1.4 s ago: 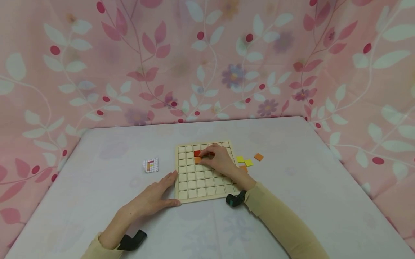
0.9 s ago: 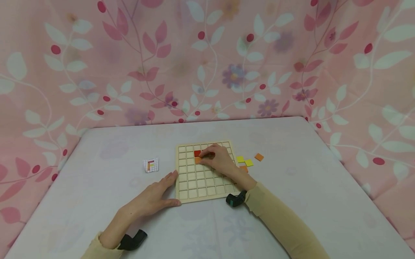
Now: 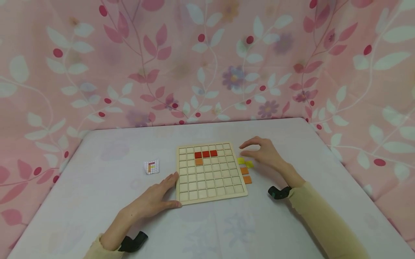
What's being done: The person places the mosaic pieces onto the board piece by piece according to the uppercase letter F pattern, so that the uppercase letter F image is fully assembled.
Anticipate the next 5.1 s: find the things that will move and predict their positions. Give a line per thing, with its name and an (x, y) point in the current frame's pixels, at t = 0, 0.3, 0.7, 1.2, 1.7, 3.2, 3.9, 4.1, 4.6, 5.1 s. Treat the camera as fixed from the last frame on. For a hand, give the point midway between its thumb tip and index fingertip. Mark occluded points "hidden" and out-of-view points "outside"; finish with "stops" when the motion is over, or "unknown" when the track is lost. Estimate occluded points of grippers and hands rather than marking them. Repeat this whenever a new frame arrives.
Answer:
orange square tile: (259, 158) (259, 158) (260, 158) (259, 158) (259, 157) (256, 156) (243, 156) (236, 156) (221, 158) (208, 159)
right hand: (240, 151) (253, 152) (260, 152) (260, 156) (259, 158) (258, 157) (244, 156) (237, 157) (221, 157) (209, 160)

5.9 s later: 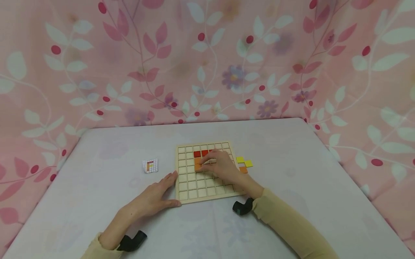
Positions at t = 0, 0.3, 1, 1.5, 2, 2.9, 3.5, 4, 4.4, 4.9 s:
right hand: (198, 168) (199, 167) (199, 168) (199, 168) (199, 168) (214, 160) (242, 160) (246, 165) (245, 169) (245, 170)

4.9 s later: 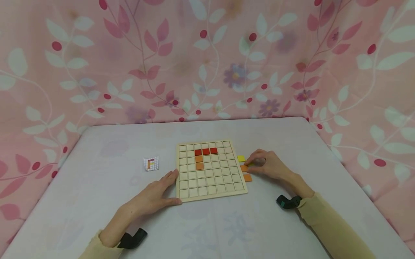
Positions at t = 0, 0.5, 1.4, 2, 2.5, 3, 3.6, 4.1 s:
orange square tile: (244, 168) (245, 166) (243, 163) (224, 163) (203, 168) (200, 172) stops
right hand: (246, 169) (245, 168) (244, 165) (225, 163) (204, 168) (200, 172) stops

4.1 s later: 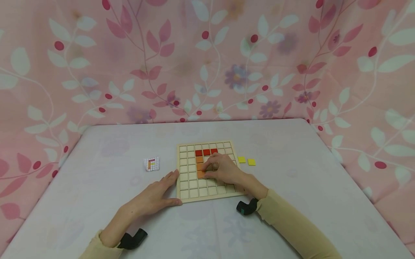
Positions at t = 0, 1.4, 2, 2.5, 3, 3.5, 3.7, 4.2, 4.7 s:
orange square tile: (248, 179) (248, 179) (248, 179) (248, 179) (246, 172) (246, 168) stops
right hand: (200, 175) (224, 163) (245, 166) (247, 174) (247, 172) (247, 169) stops

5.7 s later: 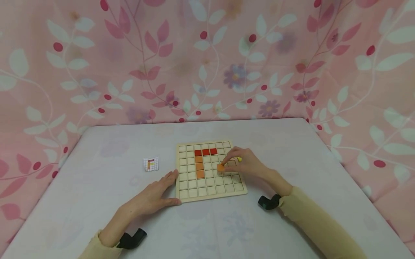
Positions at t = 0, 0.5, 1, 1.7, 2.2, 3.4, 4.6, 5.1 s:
orange square tile: (221, 168) (203, 175) (201, 180) stops
right hand: (222, 169) (204, 176) (201, 182) (201, 184) (201, 184) (238, 153) (242, 158) (236, 156)

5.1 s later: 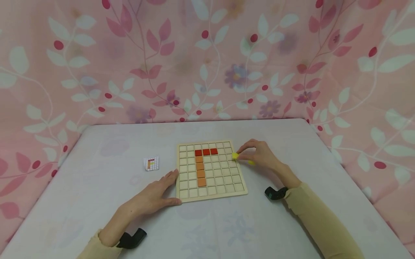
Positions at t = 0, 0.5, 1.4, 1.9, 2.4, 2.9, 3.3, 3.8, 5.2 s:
yellow square tile: (235, 155) (217, 159) (208, 166) stops
right hand: (237, 156) (219, 159) (208, 166) (208, 166) (208, 166) (215, 160) (241, 156) (254, 161) (251, 161)

